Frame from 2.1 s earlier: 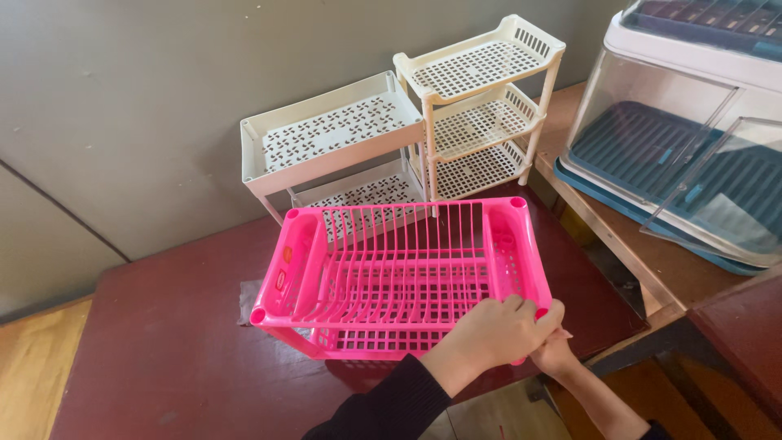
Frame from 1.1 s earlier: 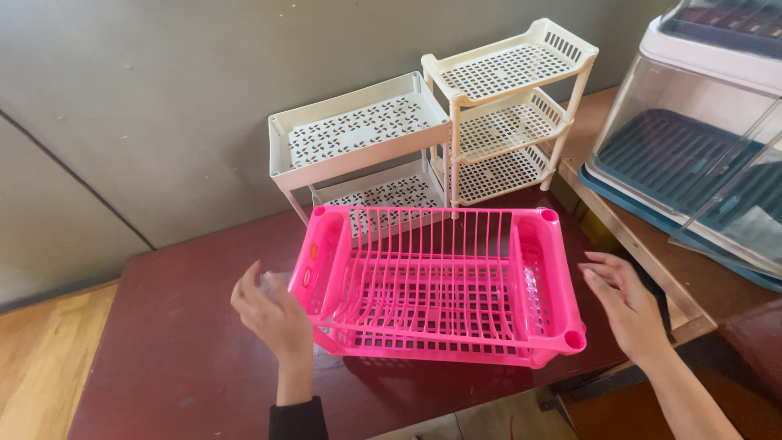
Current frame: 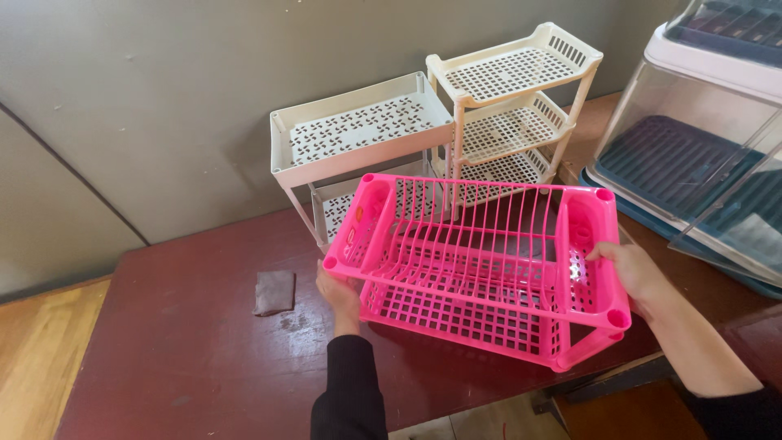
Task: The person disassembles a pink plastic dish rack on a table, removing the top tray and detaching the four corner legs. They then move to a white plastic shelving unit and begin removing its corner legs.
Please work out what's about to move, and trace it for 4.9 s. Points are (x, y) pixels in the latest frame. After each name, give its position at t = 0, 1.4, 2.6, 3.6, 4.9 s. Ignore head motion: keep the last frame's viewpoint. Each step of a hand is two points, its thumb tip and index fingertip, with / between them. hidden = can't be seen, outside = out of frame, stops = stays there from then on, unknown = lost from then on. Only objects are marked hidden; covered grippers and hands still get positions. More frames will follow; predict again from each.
pink slotted plate tray: (477, 249) (497, 239) (495, 240) (505, 236) (521, 233)
pink lattice basket base: (467, 306) (478, 300) (478, 300) (474, 301) (476, 291)
pink tube leg: (345, 288) (361, 275) (362, 279) (364, 273) (363, 290)
left hand: (326, 263)/(330, 257) (338, 252)/(355, 249) (336, 259)/(361, 263) (348, 259)/(367, 265) (366, 266)/(383, 276)
right hand: (591, 253)/(582, 256) (612, 245)/(601, 247) (607, 242)/(595, 245) (481, 284)/(477, 269) (507, 296)/(501, 272)

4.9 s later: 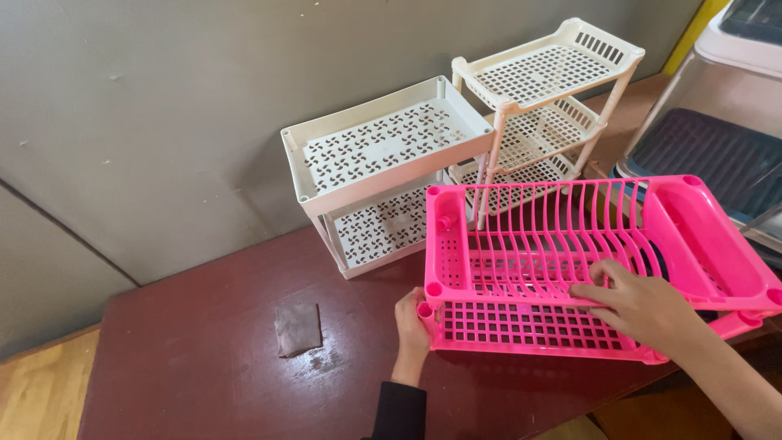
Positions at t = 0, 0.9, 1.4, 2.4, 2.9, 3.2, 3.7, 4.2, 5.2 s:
pink slotted plate tray: (584, 242) (586, 244) (586, 250) (590, 241) (585, 239) (595, 245) (575, 243) (569, 245) (564, 245)
pink lattice basket base: (544, 308) (538, 311) (543, 319) (544, 316) (544, 316) (544, 316) (527, 311) stops
pink tube leg: (429, 321) (432, 340) stops
left hand: (412, 290)/(431, 298) (456, 219)/(446, 206) (461, 231)/(461, 228) (437, 219)/(416, 210) (463, 250)/(453, 215) (468, 250)/(465, 216) (443, 256)/(445, 235) (434, 261)/(437, 245) (424, 256)/(425, 251)
right hand: (587, 313)/(575, 287) (592, 311)/(564, 285) (603, 319)/(573, 294) (620, 311)/(588, 283) (602, 300)/(595, 262) (688, 306)/(737, 277) (693, 300)/(703, 293) (684, 287)/(690, 290) (679, 300)/(683, 297)

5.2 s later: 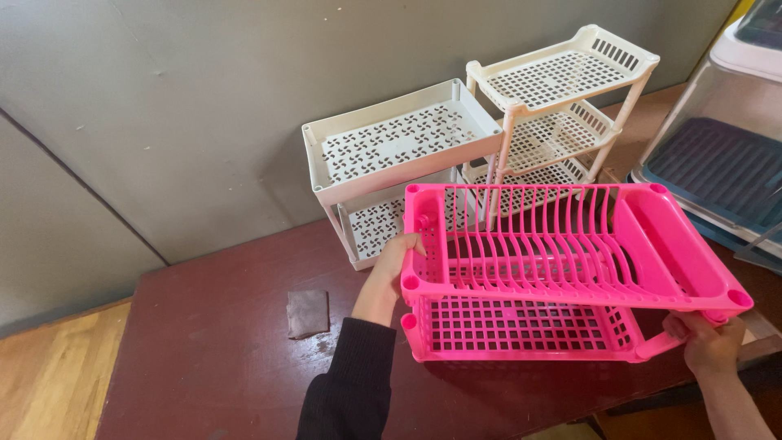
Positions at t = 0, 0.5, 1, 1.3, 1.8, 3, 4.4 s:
pink slotted plate tray: (556, 244) (551, 244) (546, 240) (547, 244) (534, 243) (531, 256) (491, 244)
left hand: (421, 250)/(422, 244) (415, 239)/(416, 239) (411, 234)/(411, 235) (410, 233)/(410, 234) (402, 242)/(405, 236) (390, 250)/(400, 229) (324, 253)/(335, 231)
right hand: (678, 308)/(681, 304) (679, 297)/(675, 302) (668, 314)/(677, 313) (667, 304)/(668, 307) (669, 302)/(667, 305) (611, 213)/(601, 199) (623, 222)/(610, 213)

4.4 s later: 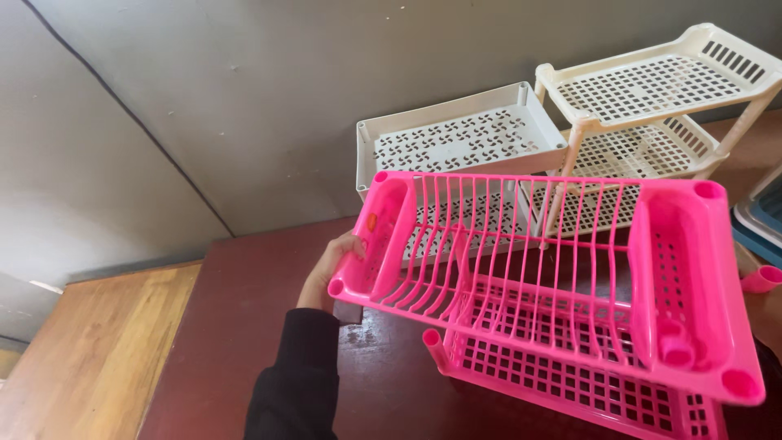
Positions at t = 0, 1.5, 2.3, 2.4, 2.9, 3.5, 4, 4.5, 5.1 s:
pink slotted plate tray: (535, 269) (304, 278) (305, 293) (303, 287) (278, 283) (287, 257) (291, 252) stops
pink lattice basket base: (574, 361) (567, 346) (567, 346) (567, 346) (567, 346) (567, 346) (567, 346) (567, 346) (572, 354)
left hand: (358, 252)/(373, 230) (208, 293)/(222, 273) (330, 331)/(337, 316) (332, 327)/(331, 322) (317, 323)/(320, 309) (330, 286)/(334, 280) (330, 278)/(334, 268) (423, 350)/(432, 304) (466, 348)/(456, 359)
right hand: (709, 268)/(696, 254) (419, 287)/(419, 288) (396, 323)/(393, 323) (388, 321)/(387, 318) (369, 298)/(367, 294) (384, 287)/(390, 282) (364, 325)/(370, 311) (384, 349)/(377, 345) (530, 380)/(535, 347)

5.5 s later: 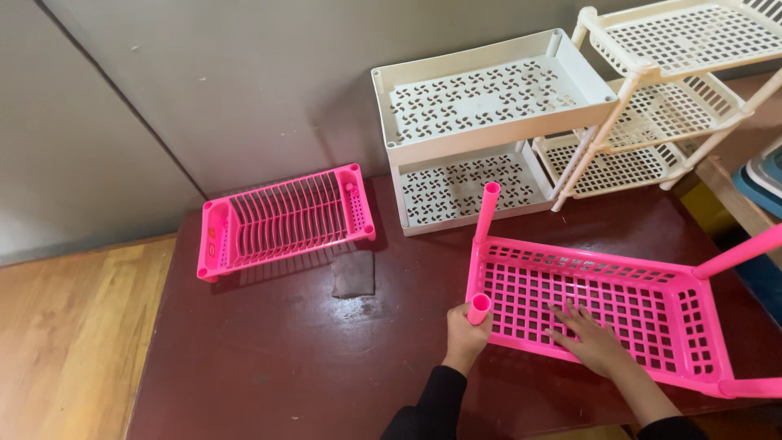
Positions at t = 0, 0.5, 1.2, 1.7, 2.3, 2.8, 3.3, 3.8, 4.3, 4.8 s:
pink tube leg: (475, 318) (476, 313) (471, 312) (475, 318) (477, 311) (476, 318) (478, 321) (462, 276) (354, 256) (327, 223)
left hand: (488, 310)/(482, 321) (483, 302)/(482, 311) (483, 308)/(477, 317) (471, 301)/(476, 312) (486, 310)/(481, 320) (489, 311)/(485, 322) (480, 305)/(484, 315) (482, 281)/(472, 284) (348, 243)/(353, 242) (327, 213)/(308, 219)
right hand: (549, 335)/(553, 305) (550, 333)/(554, 303) (546, 340)/(557, 299) (550, 336)/(557, 301) (551, 337)/(557, 300) (556, 338)/(561, 301) (556, 337)/(562, 302) (559, 341)/(564, 304) (562, 340)/(568, 304) (566, 343)/(571, 306)

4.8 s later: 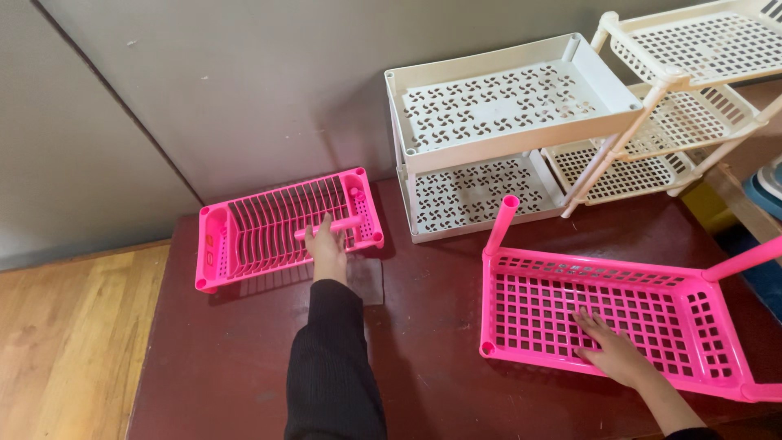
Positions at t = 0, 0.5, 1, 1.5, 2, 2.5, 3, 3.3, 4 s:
left hand: (329, 217)/(308, 223) (365, 229)/(353, 222) (526, 234)/(495, 210) (515, 220)/(507, 223) (514, 215)/(510, 228) (516, 221)/(511, 230) (512, 213)/(511, 223) (509, 213)/(507, 222) (504, 227)/(505, 236)
right hand: (571, 349)/(575, 312) (571, 346)/(574, 310) (573, 347)/(575, 312) (572, 348)/(576, 313) (570, 349)/(574, 314) (569, 357)/(575, 314) (569, 360)/(576, 314) (570, 365)/(578, 317) (568, 339)/(549, 298)

